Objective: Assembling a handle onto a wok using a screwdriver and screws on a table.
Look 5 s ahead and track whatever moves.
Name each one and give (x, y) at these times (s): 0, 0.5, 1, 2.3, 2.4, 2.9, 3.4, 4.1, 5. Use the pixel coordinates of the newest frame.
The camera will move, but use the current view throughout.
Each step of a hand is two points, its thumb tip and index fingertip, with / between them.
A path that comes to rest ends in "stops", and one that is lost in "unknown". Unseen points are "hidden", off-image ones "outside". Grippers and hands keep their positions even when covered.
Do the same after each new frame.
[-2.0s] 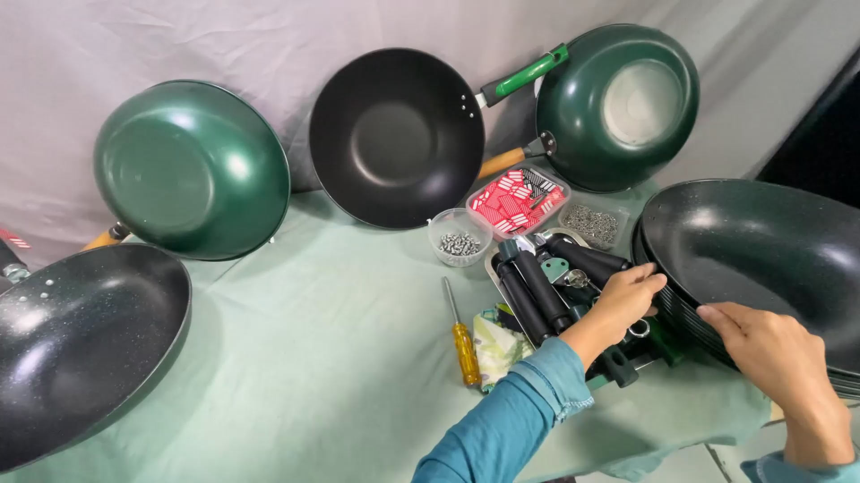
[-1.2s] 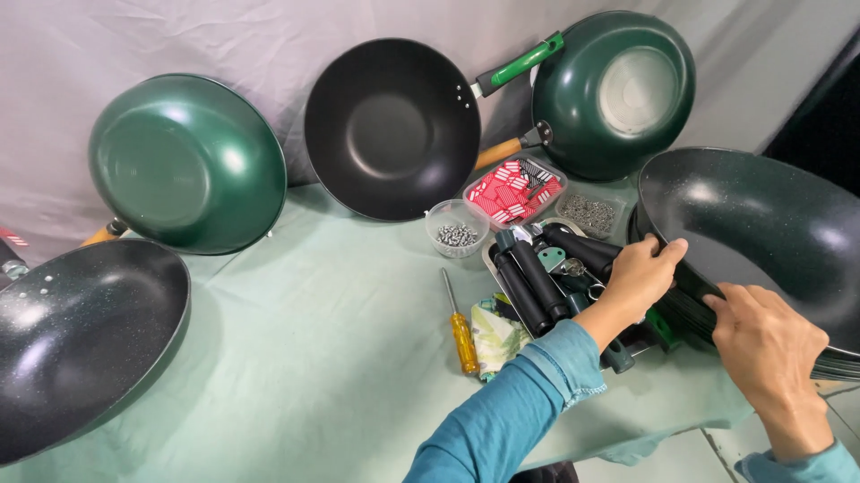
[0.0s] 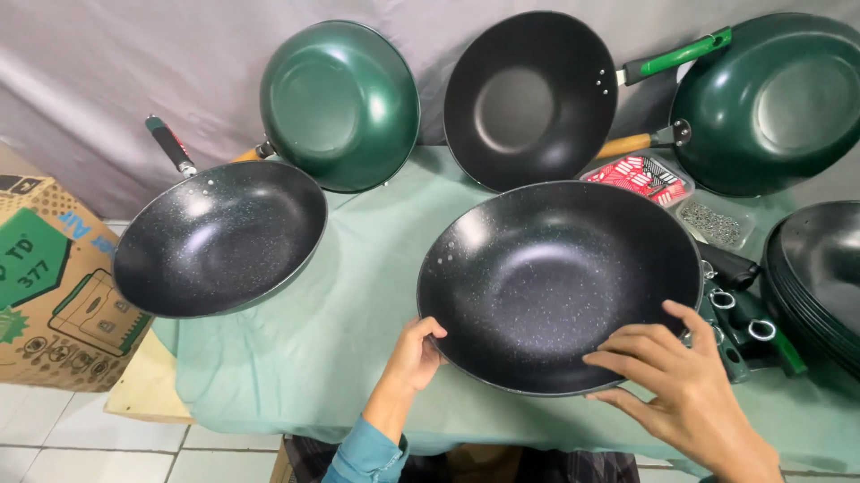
green wok without a handle: (559, 287) (573, 310) (578, 315) (461, 278) (460, 287) (459, 285) (461, 278) stops
left hand: (443, 332)/(430, 329) (447, 327)/(458, 327) (462, 370)/(448, 360) (363, 293)/(398, 295) (363, 296)/(392, 305) (362, 286)/(391, 295) (368, 284)/(392, 279) (459, 346)/(465, 340) (472, 352)/(475, 367)
right hand: (589, 391)/(588, 358) (619, 401)/(638, 381) (628, 363)/(645, 340) (555, 311)/(562, 286) (552, 312)/(557, 288) (526, 354)/(536, 308) (503, 350)/(509, 314) (533, 347)/(519, 315) (698, 287)/(691, 267)

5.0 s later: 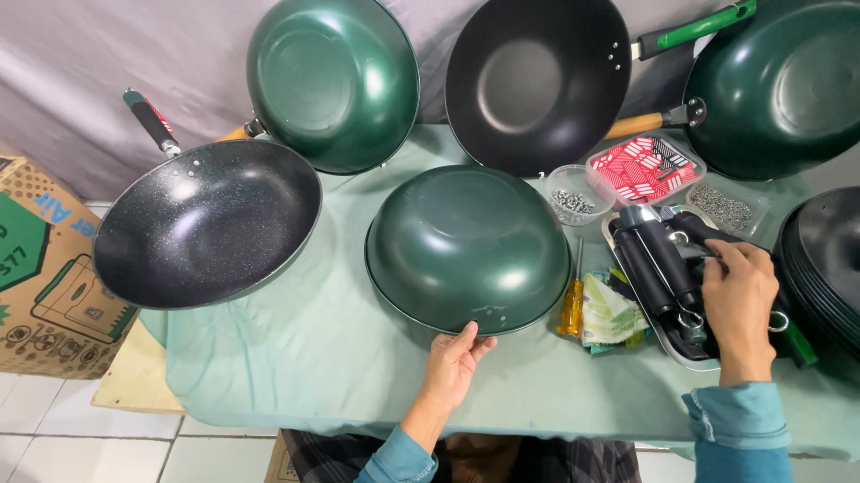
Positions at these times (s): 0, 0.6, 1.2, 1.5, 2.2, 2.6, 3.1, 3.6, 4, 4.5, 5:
green wok without a handle: (468, 250) (465, 249) (460, 237) stops
shiny metal handle bracket: (693, 251) (672, 278) (486, 311) (472, 312) (469, 315) stops
left hand: (474, 326)/(478, 340) (474, 324)/(487, 330) (458, 300)/(479, 311) (451, 298)/(474, 310) (468, 308)/(479, 314) (468, 307)/(451, 333) (468, 306)/(476, 312) (467, 303)/(481, 304) (466, 300)/(478, 310) (473, 300)/(470, 311) (465, 302)/(472, 316)
right hand: (717, 263)/(711, 241) (678, 299)/(706, 282) (486, 352)/(497, 334) (462, 352)/(470, 338) (458, 353)/(462, 339) (459, 353)/(463, 337) (459, 354)/(463, 337) (456, 353)/(462, 336) (457, 364)/(462, 339) (592, 198)/(588, 191) (575, 203)/(573, 203)

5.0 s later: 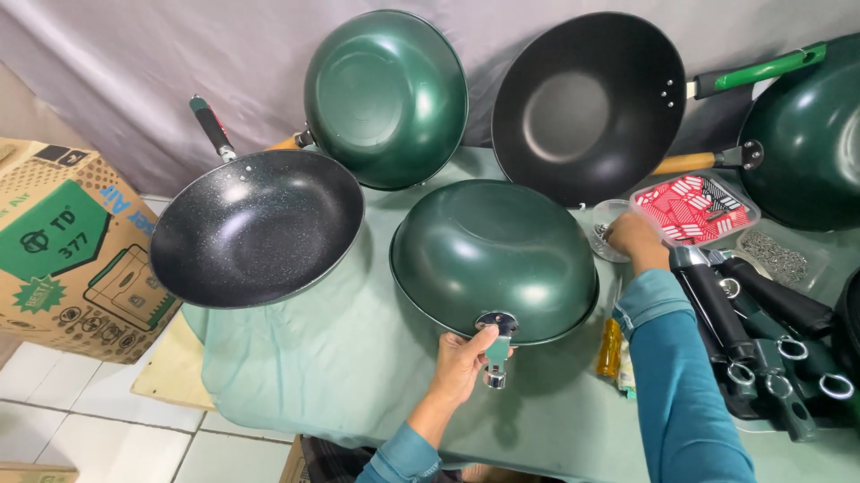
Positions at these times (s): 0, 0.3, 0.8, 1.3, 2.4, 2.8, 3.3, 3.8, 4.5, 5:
right hand: (612, 237)/(609, 237) (618, 239)/(621, 237) (614, 243)/(608, 243) (624, 235)/(623, 235) (559, 368)/(553, 361) (560, 369)/(556, 364) (567, 371)/(566, 367) (643, 252)/(648, 245) (630, 241)/(632, 236) (625, 238)/(627, 238)

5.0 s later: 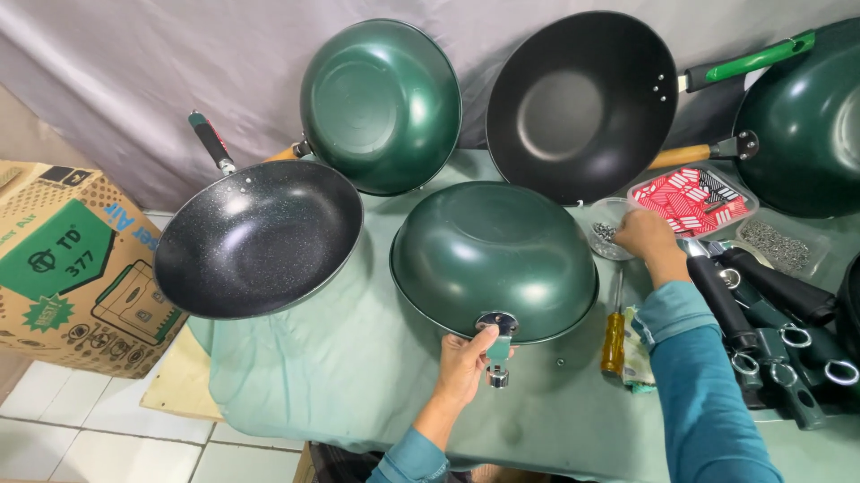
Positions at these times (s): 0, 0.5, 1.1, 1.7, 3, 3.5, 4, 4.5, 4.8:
small silver nut: (560, 362) (560, 362) hidden hidden hidden hidden (558, 361) (554, 347) (494, 324)
small silver screw: hidden (575, 327) (512, 350) hidden (495, 316) (493, 317) (492, 319) (494, 320) hidden
left hand: (496, 330)/(501, 346) (495, 330)/(502, 343) (496, 329)/(500, 336) (501, 327)/(496, 320) (498, 328)/(494, 326) (494, 332)/(488, 327) (489, 331)/(487, 345) (493, 333)/(494, 339) (501, 328)/(497, 334)
right hand: (622, 235)/(623, 235) (581, 335)/(578, 326) (517, 342)/(512, 337) (506, 331)/(505, 313) (523, 305)/(513, 304) (546, 328)/(543, 326) (560, 365)/(558, 351) (555, 358)/(555, 347) (502, 332)/(500, 323)

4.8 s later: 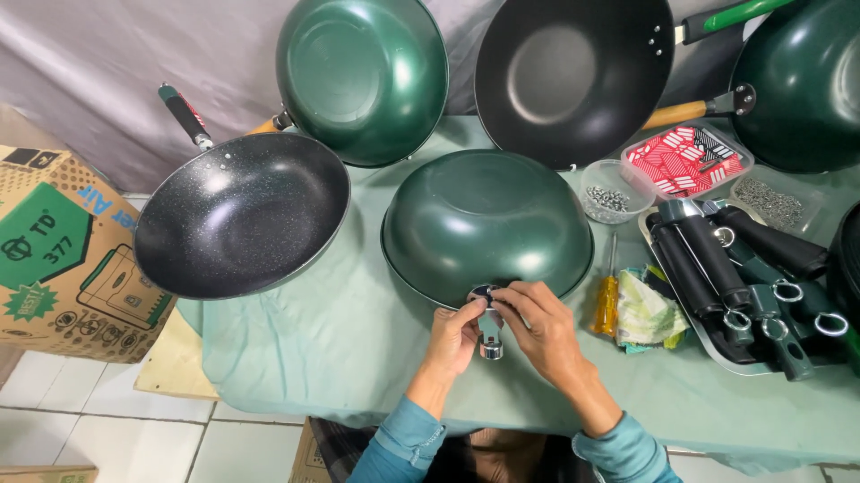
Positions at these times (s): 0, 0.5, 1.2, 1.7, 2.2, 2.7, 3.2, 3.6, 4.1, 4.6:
left hand: (496, 298)/(492, 304) (485, 297)/(487, 311) stops
right hand: (497, 302)/(495, 293) (493, 294)/(491, 287) (489, 290)/(491, 284) (493, 292)/(490, 293) (496, 288)/(496, 290) (494, 286)/(496, 301) (488, 295)/(490, 287) (516, 286)/(502, 292) (525, 287)/(497, 293) (525, 288)/(504, 299)

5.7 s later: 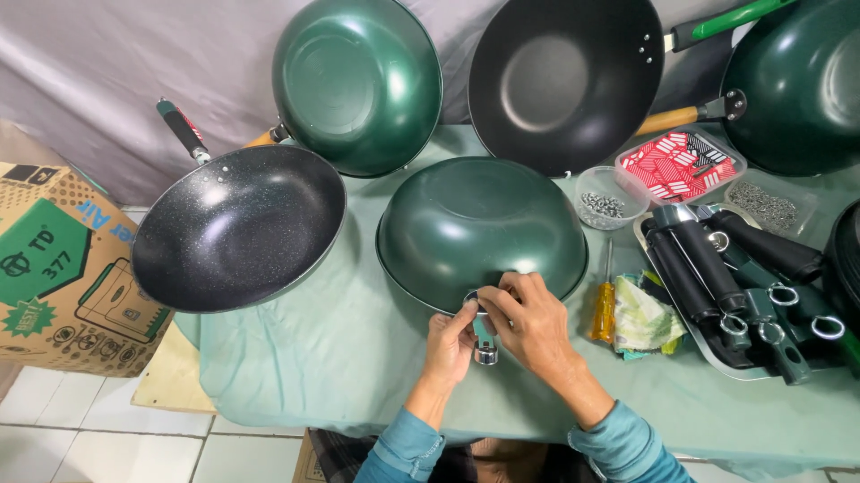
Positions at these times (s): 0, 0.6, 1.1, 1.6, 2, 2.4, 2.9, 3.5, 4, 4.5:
small silver screw: hidden hidden hidden hidden (604, 179) (564, 289) (513, 325) (506, 311) (500, 300) (498, 299)
left hand: (477, 304)/(482, 318) (475, 310)/(481, 314) (472, 307)/(487, 323) (471, 308)/(487, 322) (474, 305)/(490, 316) (477, 302)/(492, 317) (475, 299)/(490, 318) (490, 303)/(491, 303) stops
right hand: (487, 294)/(484, 296) (578, 208)/(576, 200) (607, 193)/(599, 193) (602, 199)/(605, 198) (609, 183)/(603, 180) (570, 293)/(561, 281) (519, 328)/(515, 321) (501, 308)/(500, 300) (498, 303)/(496, 296) (517, 293)/(499, 302)

